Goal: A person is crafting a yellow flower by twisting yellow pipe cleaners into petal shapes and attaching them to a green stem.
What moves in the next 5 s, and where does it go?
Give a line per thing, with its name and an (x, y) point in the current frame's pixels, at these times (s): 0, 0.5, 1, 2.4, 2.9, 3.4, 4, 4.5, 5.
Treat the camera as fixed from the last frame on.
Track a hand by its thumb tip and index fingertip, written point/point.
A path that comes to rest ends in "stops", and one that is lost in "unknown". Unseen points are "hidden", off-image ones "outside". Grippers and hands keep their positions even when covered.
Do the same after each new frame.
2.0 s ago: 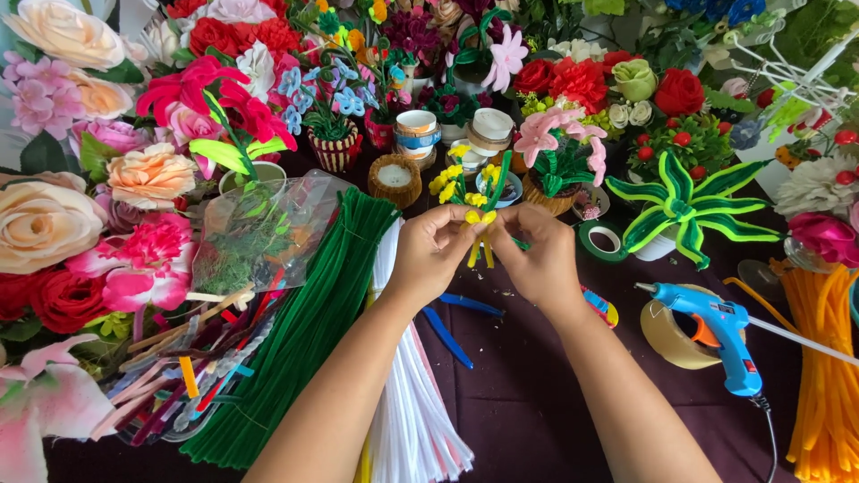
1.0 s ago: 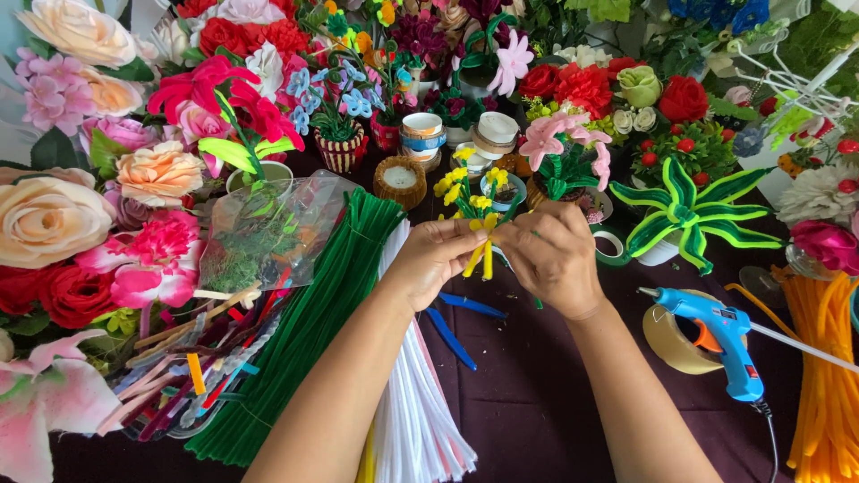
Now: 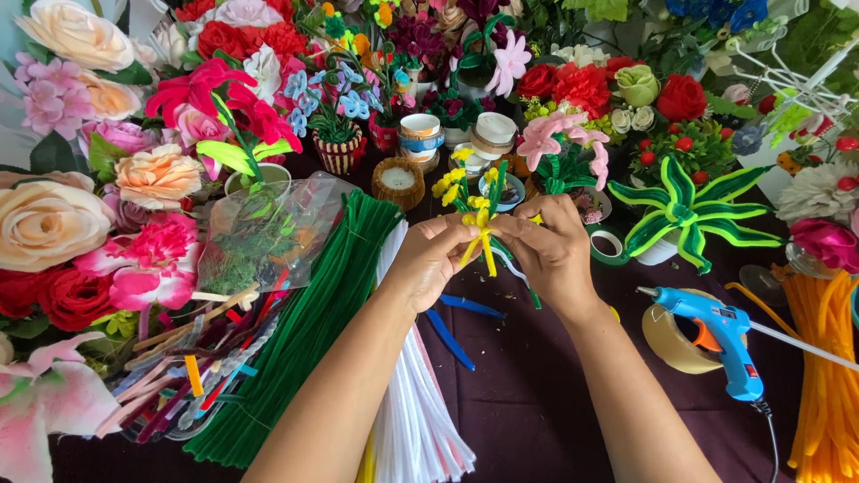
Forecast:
right hand: (495, 224)/(493, 220) (497, 227)/(490, 229) (509, 212)/(495, 203) (493, 236)/(480, 229) (495, 241)/(487, 238) (492, 236)/(495, 232) (492, 228)/(495, 228) (497, 222)/(493, 222) (497, 234)/(495, 239)

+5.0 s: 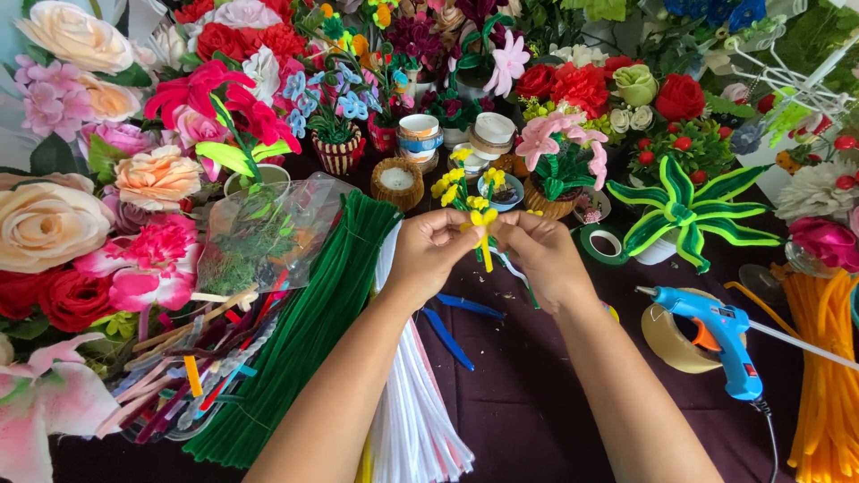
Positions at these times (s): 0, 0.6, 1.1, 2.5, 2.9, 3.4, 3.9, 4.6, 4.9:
yellow pipe cleaner flower with green stem: (482, 220) (481, 230) (485, 228) (481, 238) (479, 220) (473, 217) (475, 211) (476, 220) (482, 230)
left hand: (482, 233)/(481, 225) (482, 240)/(482, 235) (487, 232)/(486, 229) (485, 248)/(471, 201) (484, 230)/(480, 202) (480, 223)/(477, 216) (477, 213)/(471, 218) (475, 214)/(466, 229) (486, 222)/(476, 236)
right hand: (496, 234)/(493, 240) (504, 238)/(485, 243) (498, 232)/(494, 229) (483, 238)/(482, 231) (500, 211)/(495, 209) (491, 221)/(491, 216) (479, 224)/(477, 232) (509, 228)/(490, 213) (499, 239)/(484, 232)

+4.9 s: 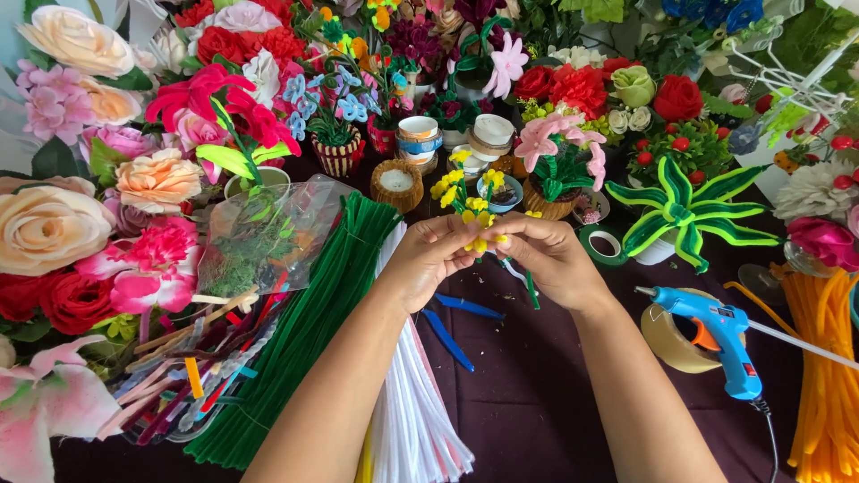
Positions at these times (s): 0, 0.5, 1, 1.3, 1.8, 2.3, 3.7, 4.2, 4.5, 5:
yellow pipe cleaner flower with green stem: (481, 232) (483, 235) (488, 230) (482, 224) (486, 229) (479, 230) (472, 211) (478, 216) stops
left hand: (484, 224)/(475, 238) (486, 223)/(492, 226) (491, 233)/(494, 232) (488, 232)/(492, 228) (488, 235)/(490, 238) (485, 235)/(478, 239) (471, 221)/(466, 217) (479, 223)/(479, 221) (480, 227)/(481, 227) (478, 222)/(480, 218)
right hand: (498, 241)/(483, 234) (494, 249)/(496, 244) (493, 246)/(497, 238) (494, 236)/(493, 232) (497, 233)/(498, 241) (501, 232)/(490, 236) (477, 230)/(480, 223) (490, 229)/(484, 241) (500, 210)/(498, 211) (486, 219)/(484, 214)

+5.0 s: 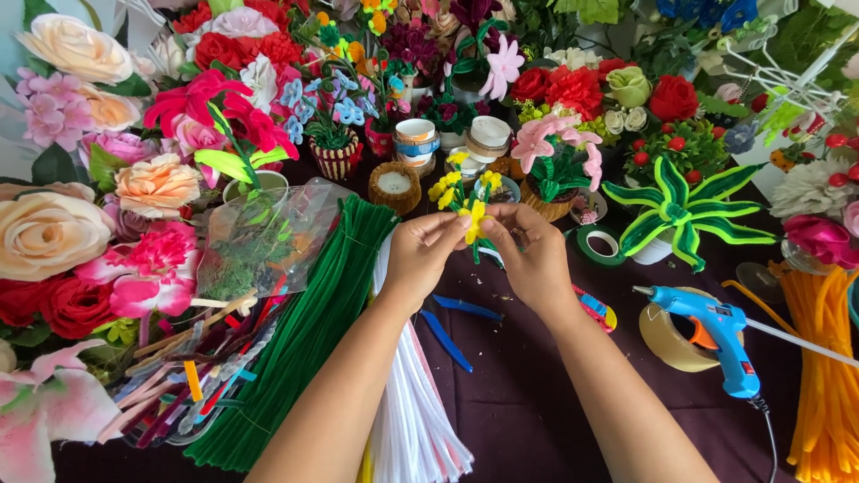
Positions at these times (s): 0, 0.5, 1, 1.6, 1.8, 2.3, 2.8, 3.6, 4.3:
left hand: (474, 222)/(476, 218) (476, 234)/(477, 225) (485, 239)/(482, 232) (481, 232)/(477, 222) (479, 236)/(482, 224) (481, 239)/(478, 228) (481, 230)/(478, 220) (473, 226)/(471, 214) (482, 237)/(485, 223)
right hand: (481, 218)/(480, 214) (481, 219)/(488, 215) (481, 223)/(486, 223) (483, 215)/(487, 214) (489, 217)/(491, 226) (487, 217)/(486, 221) (490, 214)/(491, 216) (482, 226)/(486, 232) (483, 222)/(481, 229)

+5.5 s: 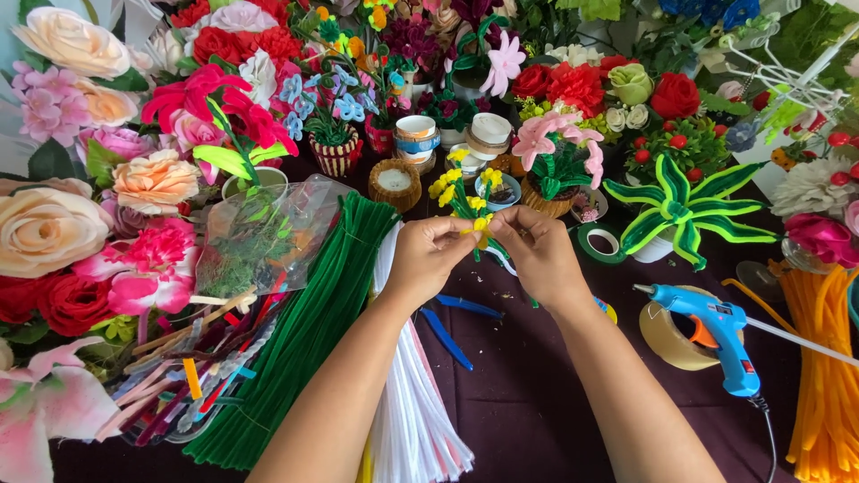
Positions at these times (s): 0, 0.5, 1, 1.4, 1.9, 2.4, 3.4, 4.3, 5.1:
yellow pipe cleaner flower with green stem: (479, 227) (476, 218) (476, 215) (476, 213) (471, 213) (470, 211) (473, 231) (468, 211) (472, 213)
left hand: (479, 238)/(481, 225) (476, 228)/(478, 221) (474, 228)/(476, 222) (476, 224)/(477, 221) (476, 222)/(476, 213) (473, 219)/(472, 211) (482, 236)/(481, 222) (466, 217)/(466, 208) (475, 223)/(474, 216)
right hand: (493, 218)/(487, 232) (494, 216)/(486, 225) (486, 213)/(480, 229) (485, 215)/(480, 226) (489, 213)/(484, 221) (483, 215)/(478, 223) (492, 218)/(483, 212) (478, 228)/(481, 218) (488, 221)/(489, 225)

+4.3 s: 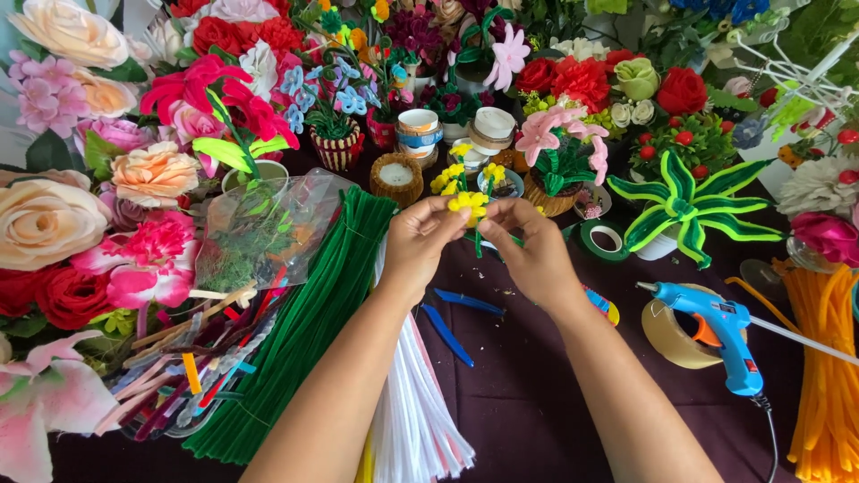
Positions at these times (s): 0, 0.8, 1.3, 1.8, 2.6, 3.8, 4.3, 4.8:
left hand: (467, 212)/(468, 203) (477, 219)/(476, 212) (478, 227)/(480, 216) (472, 215)/(472, 207) (476, 220)/(473, 211) (474, 218)/(474, 208) (480, 221)/(477, 207) (473, 225)/(474, 214)
right hand: (480, 223)/(483, 214) (490, 216)/(491, 221) (494, 213)/(490, 224) (484, 213)/(479, 218) (486, 209)/(480, 225) (484, 216)/(482, 217) (488, 213)/(485, 222) (491, 216)/(485, 227)

